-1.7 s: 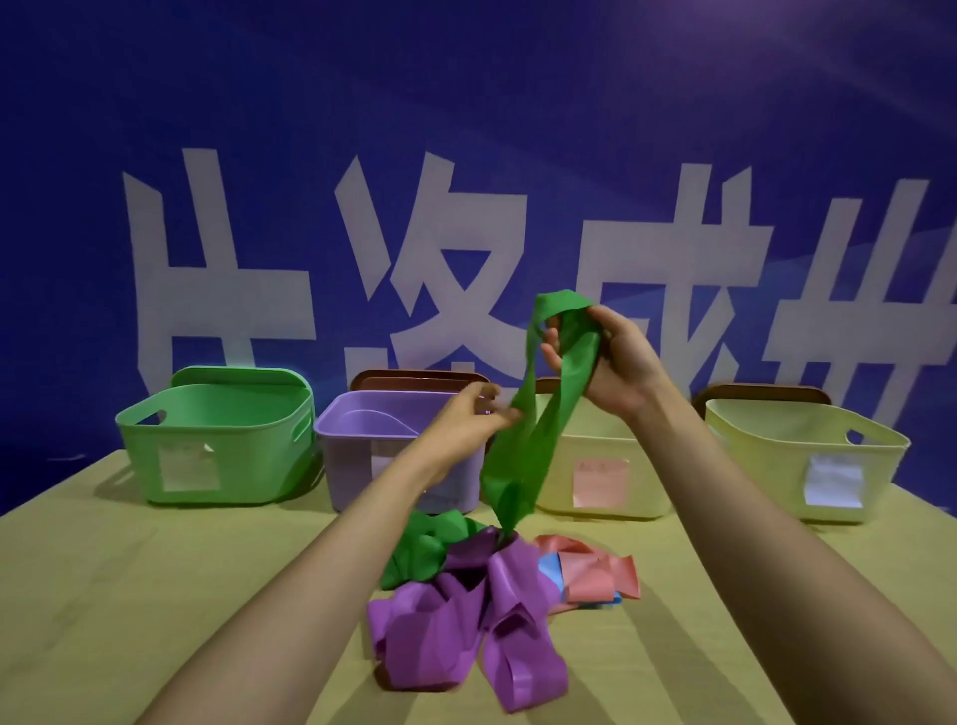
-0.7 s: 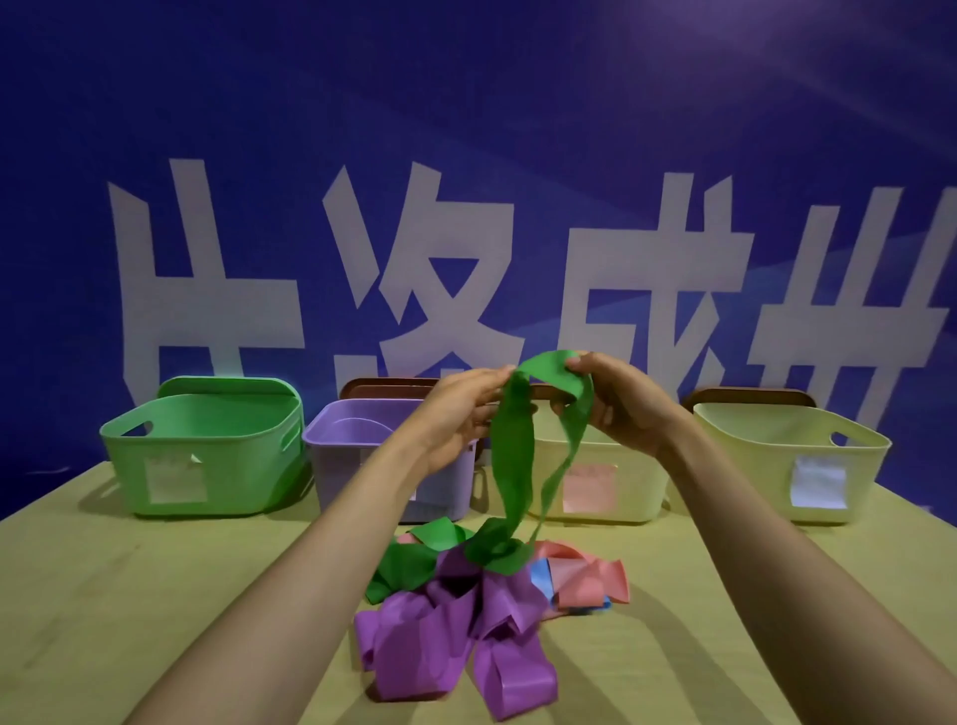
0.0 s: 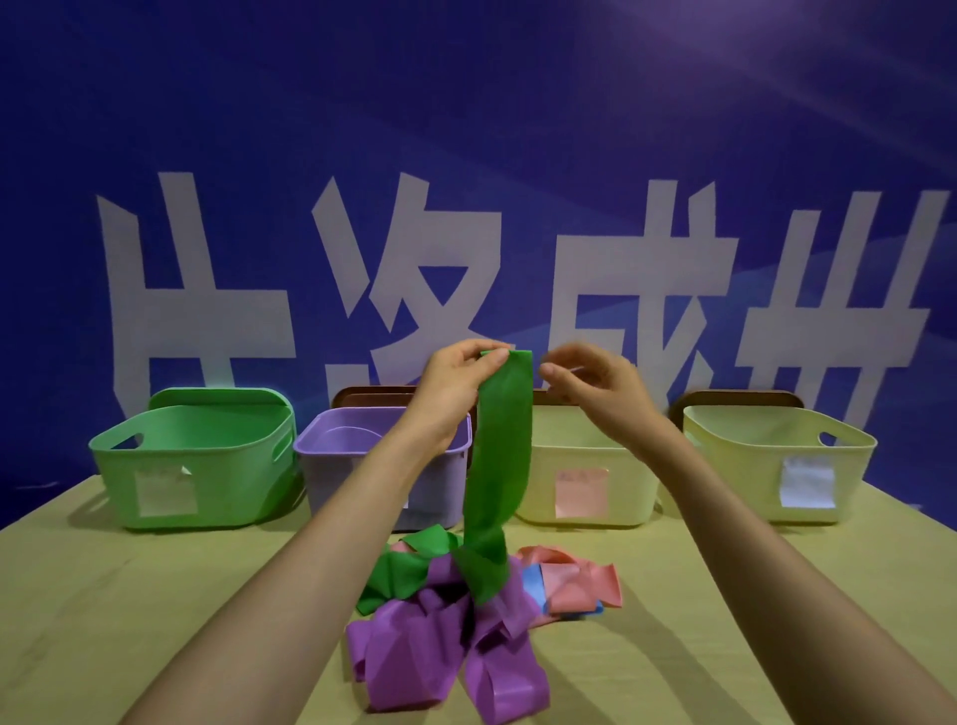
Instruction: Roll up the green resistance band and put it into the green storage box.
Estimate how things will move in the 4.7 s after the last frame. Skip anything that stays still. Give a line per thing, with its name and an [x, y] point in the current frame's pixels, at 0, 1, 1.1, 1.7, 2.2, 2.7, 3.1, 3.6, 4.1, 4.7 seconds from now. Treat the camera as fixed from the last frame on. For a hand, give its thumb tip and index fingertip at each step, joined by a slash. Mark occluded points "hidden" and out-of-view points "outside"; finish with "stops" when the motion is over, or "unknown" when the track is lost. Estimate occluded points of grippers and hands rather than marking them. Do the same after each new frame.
green resistance band: [498, 466] [545, 464] [550, 448] [540, 459] [558, 525] outside outside [516, 711] stops
left hand: [503, 351]/[512, 350] [552, 443]/[559, 437] [544, 509]/[551, 508] [539, 422]/[541, 408] [558, 492]/[571, 468] [491, 567]/[480, 556] [503, 570]/[504, 559] [505, 564]/[513, 555] [504, 560]/[512, 556] [507, 573]/[507, 561]
right hand: [540, 364]/[536, 368] [549, 318]/[548, 317] [559, 310]/[557, 310] [550, 313]/[552, 314] [555, 367]/[559, 367] [505, 575]/[507, 574] [515, 561]/[512, 558] [527, 560]/[512, 548] [518, 560]/[510, 542] [522, 567]/[513, 558]

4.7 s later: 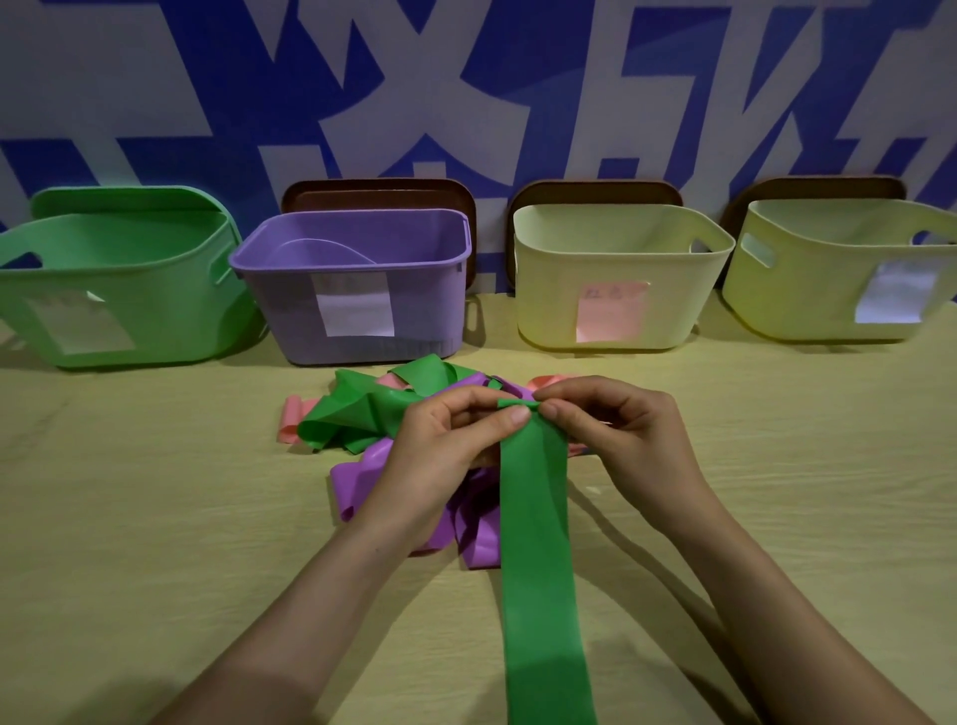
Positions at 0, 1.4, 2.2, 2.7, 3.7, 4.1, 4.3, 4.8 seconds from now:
right hand: [549, 409]/[535, 397] [546, 422]/[539, 401] [550, 415]/[539, 401] [545, 425]/[540, 406] [549, 417]/[534, 400] [541, 430]/[533, 395] [547, 416]/[532, 416] [547, 426]/[537, 405]

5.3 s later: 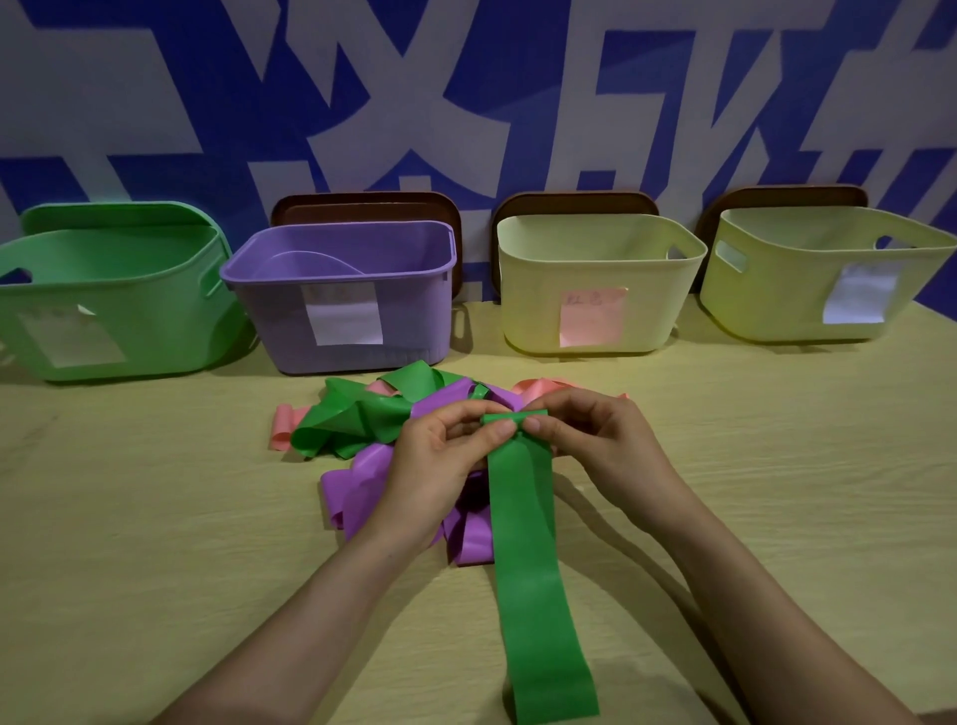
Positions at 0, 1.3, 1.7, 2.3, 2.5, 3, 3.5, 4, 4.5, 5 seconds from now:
green resistance band: [528, 562] [533, 534] [527, 516] [526, 511] [534, 503] [532, 487] [532, 484] [528, 464] [527, 461] [530, 434]
left hand: [510, 427]/[511, 408] [512, 431]/[509, 405] [517, 433]/[516, 410] [513, 429]/[511, 405] [519, 437]/[509, 406] [528, 440]/[521, 415] [525, 444]/[516, 411] [528, 435]/[519, 412] [517, 437]/[513, 404] [525, 438]/[517, 410]
right hand: [526, 422]/[516, 417] [532, 415]/[516, 411] [537, 417]/[524, 394] [528, 417]/[516, 407] [531, 419]/[517, 408] [535, 433]/[528, 410] [534, 420]/[516, 415] [537, 433]/[527, 404] [533, 422]/[519, 416] [535, 429]/[528, 400]

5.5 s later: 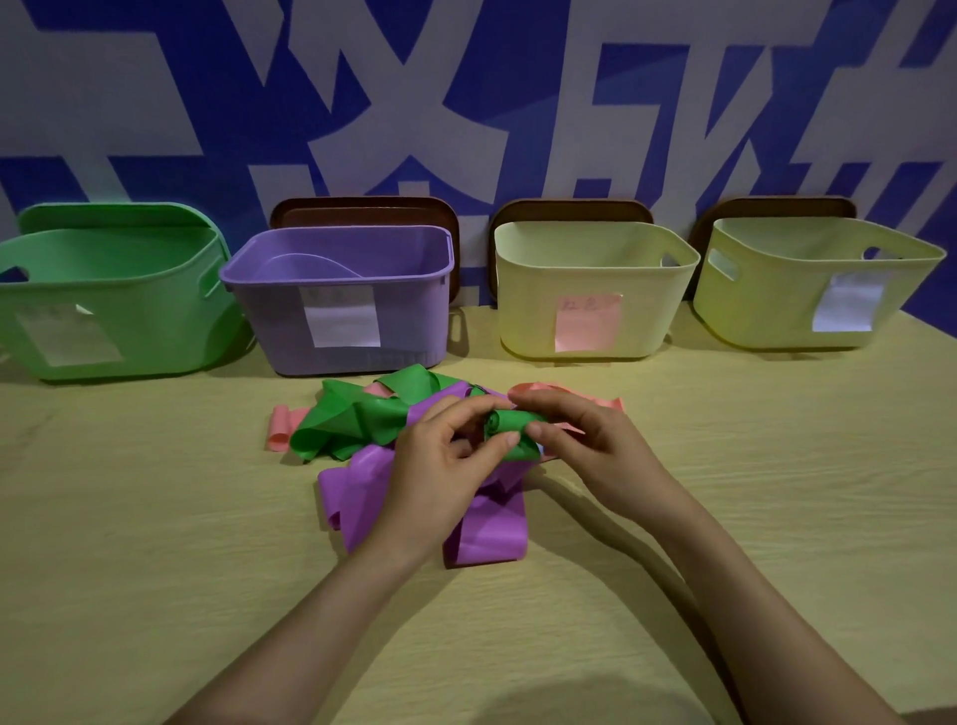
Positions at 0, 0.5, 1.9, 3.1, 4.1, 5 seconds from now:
green resistance band: [513, 432] [506, 411] [525, 411] [338, 139] [74, 290] [94, 305]
left hand: [514, 435]/[516, 397] [509, 428]/[497, 409] [501, 421]/[514, 397] [305, 166]/[344, 161] [68, 241]/[81, 271] [79, 250]/[91, 290]
right hand: [527, 427]/[508, 395] [535, 409]/[512, 392] [521, 427]/[520, 392] [365, 187]/[360, 153] [114, 308]/[115, 305] [120, 314]/[127, 322]

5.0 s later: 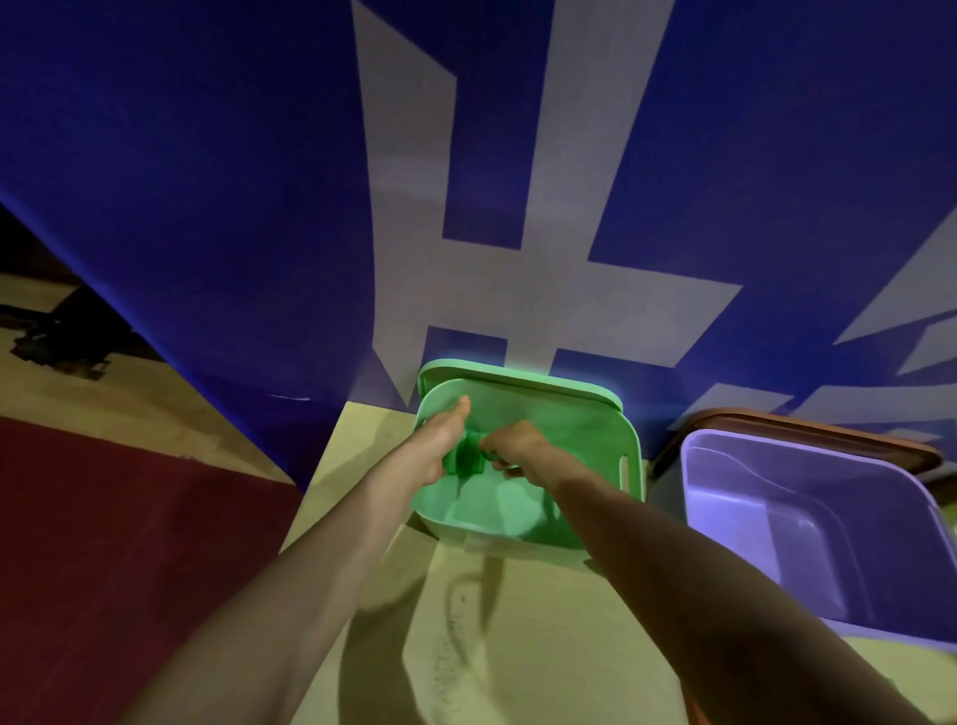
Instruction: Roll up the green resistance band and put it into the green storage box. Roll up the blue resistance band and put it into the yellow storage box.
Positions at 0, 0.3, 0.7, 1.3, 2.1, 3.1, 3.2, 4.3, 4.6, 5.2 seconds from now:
left hand: [466, 396]/[453, 412] [493, 381]/[489, 404] [909, 391]/[930, 416] outside outside outside outside outside outside outside
right hand: [478, 446]/[484, 456] [515, 424]/[514, 422] outside outside outside outside outside outside outside outside

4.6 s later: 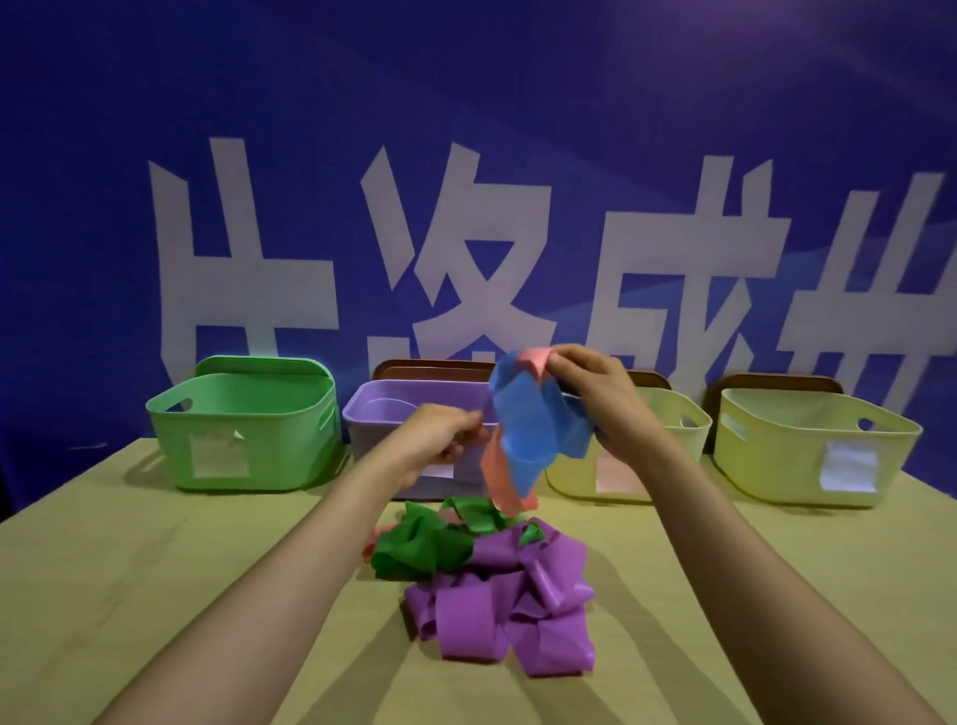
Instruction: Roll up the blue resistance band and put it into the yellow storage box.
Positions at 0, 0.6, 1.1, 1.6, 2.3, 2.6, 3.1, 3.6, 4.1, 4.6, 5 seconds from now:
blue resistance band: [534, 420] [522, 415] [522, 427] [516, 368] [561, 410] [547, 369] [534, 383] [535, 399] [519, 429] [540, 406] [546, 393]
pink resistance band: [505, 460] [474, 468] [522, 468] [518, 454] [558, 473] [556, 487] [518, 577] stops
left hand: [482, 411]/[490, 433] [517, 375]/[486, 381] [502, 377]/[505, 387] [429, 346]/[461, 351] [599, 409]/[537, 365] [499, 411]/[493, 402] [476, 315]/[489, 322] [524, 308]/[532, 319] [505, 333]/[513, 321] [516, 372]/[525, 359] [537, 463]/[550, 450]
right hand: [548, 352]/[533, 362] [540, 348]/[535, 368] [573, 382]/[560, 377] [593, 349]/[571, 344] [553, 322]/[554, 327] [573, 296]/[568, 307] [604, 330]/[589, 338] [602, 369]/[584, 372] [559, 390]/[539, 394] [563, 292]/[550, 286] [577, 266]/[567, 263]

